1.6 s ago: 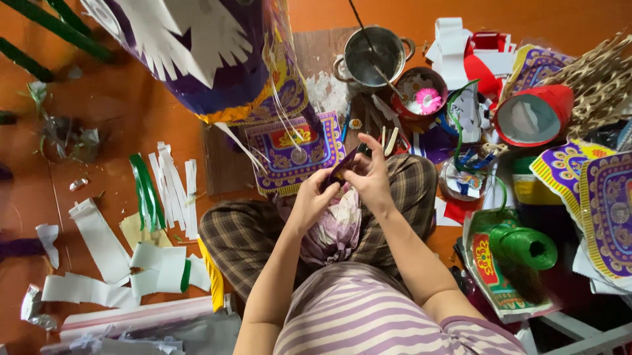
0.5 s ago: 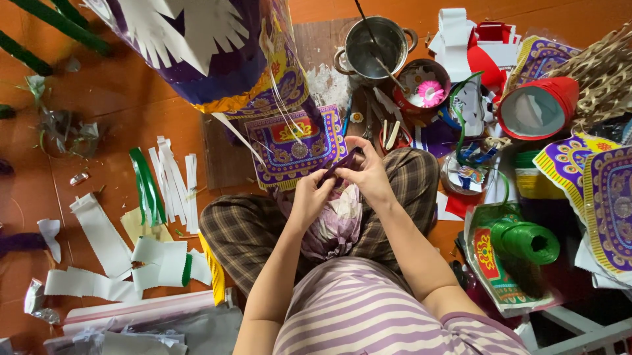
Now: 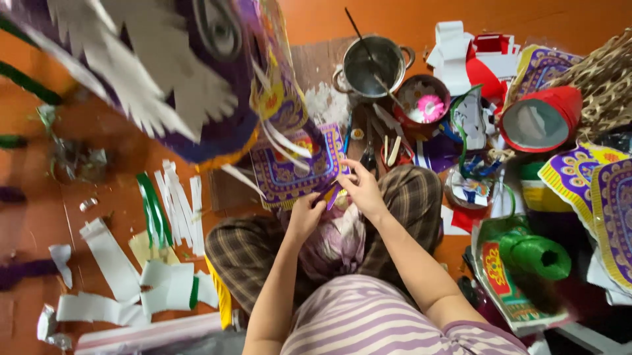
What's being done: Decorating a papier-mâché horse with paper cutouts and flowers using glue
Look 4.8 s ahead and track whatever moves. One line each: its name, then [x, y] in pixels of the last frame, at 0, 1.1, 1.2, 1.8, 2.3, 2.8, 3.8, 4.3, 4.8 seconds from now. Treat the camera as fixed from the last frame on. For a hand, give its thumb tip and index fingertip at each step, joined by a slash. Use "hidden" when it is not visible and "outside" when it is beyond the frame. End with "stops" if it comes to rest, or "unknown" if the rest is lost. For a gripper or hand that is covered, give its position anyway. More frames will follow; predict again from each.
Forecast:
purple paper horse ear: [334, 198] [287, 183] stops
purple paper horse ear: hidden hidden [309, 191] [308, 180] [289, 182] [288, 189] [299, 201] [323, 206] [327, 206]
thin glue stick: [390, 94] [366, 94] [363, 97] [369, 160] [329, 194] [326, 205] [379, 89] [380, 104] [380, 104]
left hand: [323, 205]/[328, 202] [329, 203]/[316, 190] [324, 195]/[312, 189] [302, 191]/[307, 181] [291, 196]/[289, 183] [292, 201]/[284, 187] [301, 210]/[294, 198] [321, 220]/[319, 205] [323, 219]/[322, 206]
right hand: [338, 181]/[341, 163] [381, 124]/[378, 117] [379, 121]/[374, 117] [378, 172]/[369, 167] [364, 218]/[356, 208] [367, 217]/[361, 215] [385, 101]/[391, 78] [495, 206]/[499, 203] [468, 222]/[462, 214]

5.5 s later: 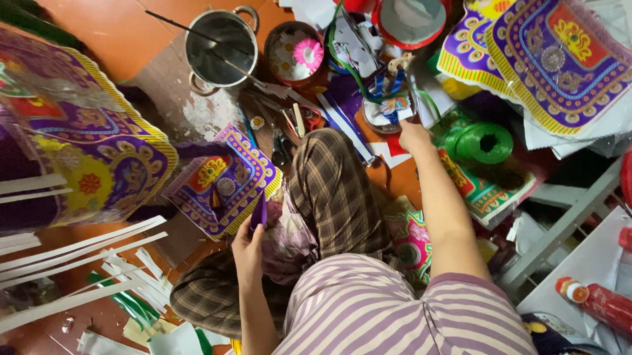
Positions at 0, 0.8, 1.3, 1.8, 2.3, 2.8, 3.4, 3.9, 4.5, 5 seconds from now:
purple paper horse ear: [259, 213] [253, 210] [234, 228] [232, 229] [234, 226] [240, 235] [247, 232] [268, 223] hidden hidden
thin glue stick: [237, 69] [237, 69] [237, 69] [237, 69] [237, 69] [237, 69] [237, 69] [237, 69] [256, 73] [255, 71]
small yellow paper cutout: hidden hidden hidden hidden [243, 235] [250, 225] [248, 227] [267, 221] hidden hidden
left hand: [262, 227]/[255, 214] [260, 227]/[259, 210] [245, 244]/[237, 227] [238, 248]/[235, 236] [245, 243]/[239, 226] [250, 233]/[247, 223] [256, 234]/[254, 226] [279, 237]/[277, 227] [234, 220]/[232, 211] [241, 220]/[234, 216]
right hand: [407, 136]/[399, 123] [322, 150]/[321, 147] [245, 224]/[241, 225] [251, 227]/[227, 212] [249, 239]/[244, 236] [239, 228]/[241, 226] [249, 229]/[232, 173] [268, 214]/[247, 182] [269, 84]/[270, 73] [272, 87]/[278, 85]

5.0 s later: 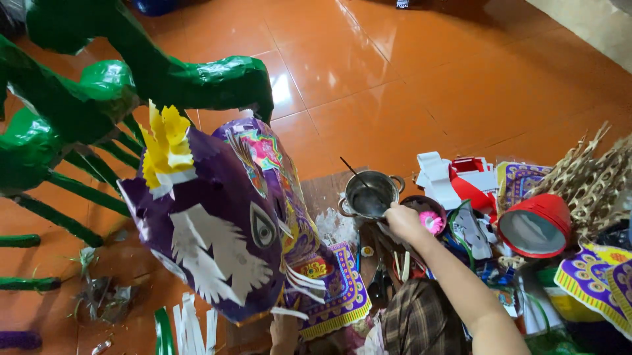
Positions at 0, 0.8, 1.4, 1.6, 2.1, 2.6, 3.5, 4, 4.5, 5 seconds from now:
purple paper horse ear: [288, 340] [288, 340] [288, 340] [288, 340] [288, 340] [288, 340] [288, 340] [288, 340] outside [337, 277]
purple paper horse ear: hidden [281, 298] [293, 296] [293, 297] [282, 310] [283, 302] [286, 297] [302, 304] [304, 317] [124, 341]
thin glue stick: [380, 207] [374, 242] [330, 315] [333, 315] [331, 319] [343, 310] [375, 221] stops
left hand: [295, 322]/[290, 314] [302, 305]/[302, 305] [291, 301]/[295, 296] [288, 304]/[289, 298] [283, 309]/[290, 300] [283, 312]/[289, 299] [289, 308]/[298, 302] [311, 320]/[312, 318] [310, 333]/[312, 311] [155, 342]/[135, 330]
right hand: [387, 222]/[390, 222] [390, 257]/[383, 247] [376, 328]/[366, 321] [376, 329]/[366, 321] [373, 326]/[361, 319] [374, 320]/[364, 313] [377, 306]/[371, 303] [336, 258]/[317, 250] [321, 312]/[322, 312] [345, 215]/[352, 209]

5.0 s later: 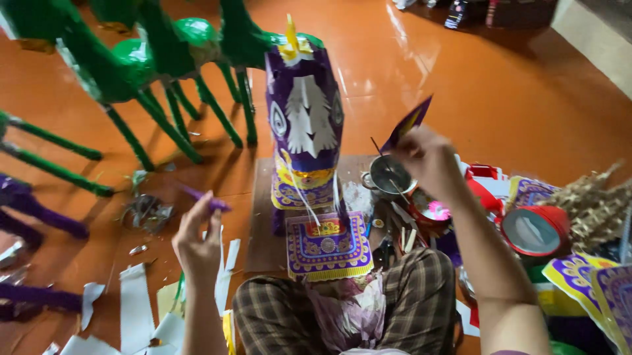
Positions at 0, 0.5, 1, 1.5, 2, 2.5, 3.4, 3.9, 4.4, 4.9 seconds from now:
purple paper horse ear: [407, 124] [337, 16] [332, 34] [330, 34] [330, 39] [324, 54] [326, 45] [326, 46] [324, 44] [332, 42]
purple paper horse ear: [204, 199] [221, 32] [231, 42] [244, 51] [243, 50] [240, 57] [245, 54] [239, 42] [246, 55] [252, 51]
small yellow paper cutout: hidden [221, 28] [230, 38] [242, 46] [243, 49] [239, 54] [246, 52] [240, 40] [245, 53] [251, 50]
left hand: [222, 211]/[215, 193] [257, 84]/[241, 30] [264, 87]/[262, 29] [260, 116]/[290, 54] [282, 106]/[284, 56] [281, 103]/[274, 52] [295, 77]/[254, 32] [271, 71]/[258, 25] [308, 63]/[303, 23] [318, 64]/[317, 16]
right hand: [389, 153]/[396, 148] [323, 57]/[329, 61] [325, 95]/[326, 85] [336, 93]/[308, 65] [332, 100]/[318, 85] [342, 100]/[324, 91] [340, 110]/[343, 97] [343, 109]/[328, 99] [339, 112]/[323, 92] [336, 90]/[335, 84]

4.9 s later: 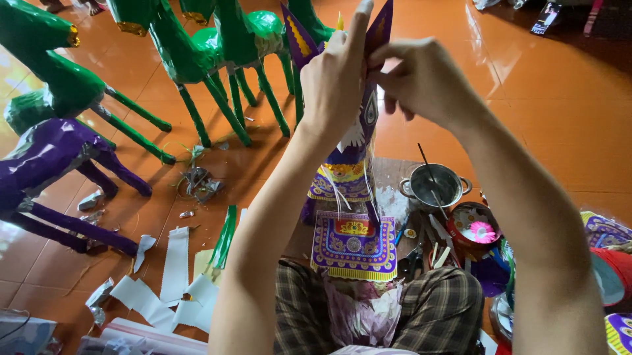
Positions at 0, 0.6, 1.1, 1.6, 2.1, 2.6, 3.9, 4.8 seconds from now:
pink paper flower: [482, 232] [482, 232] [482, 232] [482, 232] [482, 232] [482, 232] [483, 228] [387, 275]
left hand: [361, 54]/[363, 2] [307, 148]/[307, 120] [308, 122]/[314, 100] [336, 76]/[319, 80] [333, 72]/[319, 74] [275, 158]/[278, 163] [468, 325]/[481, 304] [387, 279]/[391, 279]
right hand: [372, 81]/[372, 75] [407, 143]/[397, 123] [395, 120]/[389, 101] [359, 76]/[369, 75] [365, 64]/[372, 63] [476, 245]/[476, 235] [484, 234]/[486, 228] [388, 278]/[396, 274]

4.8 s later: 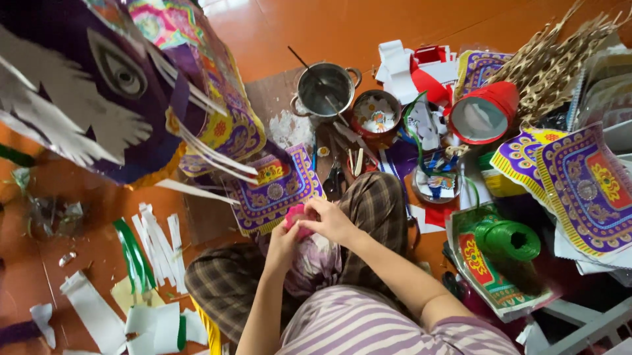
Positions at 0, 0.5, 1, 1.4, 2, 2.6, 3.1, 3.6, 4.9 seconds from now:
thin glue stick: [337, 110] [337, 110] [337, 110] [337, 110] [337, 110] [312, 113] [324, 124] [321, 181] [306, 220]
pink paper flower: [299, 219] [294, 229] [346, 186] [335, 198] [269, 211] [276, 212] [267, 211] [260, 196] [268, 199]
left hand: [302, 222]/[305, 219] [293, 231]/[295, 226] [358, 254]/[359, 236] [349, 230]/[344, 212] [263, 216]/[261, 213] [269, 215]/[274, 212] [261, 219]/[266, 211] [254, 203]/[257, 196] [259, 207]/[261, 199]
right hand: [299, 225]/[305, 216] [301, 225]/[299, 223] [368, 169]/[347, 181] [326, 193]/[333, 201] [305, 135]/[308, 127] [329, 133]/[326, 126] [337, 139]/[327, 137] [350, 200]/[341, 196] [340, 237]/[329, 229]

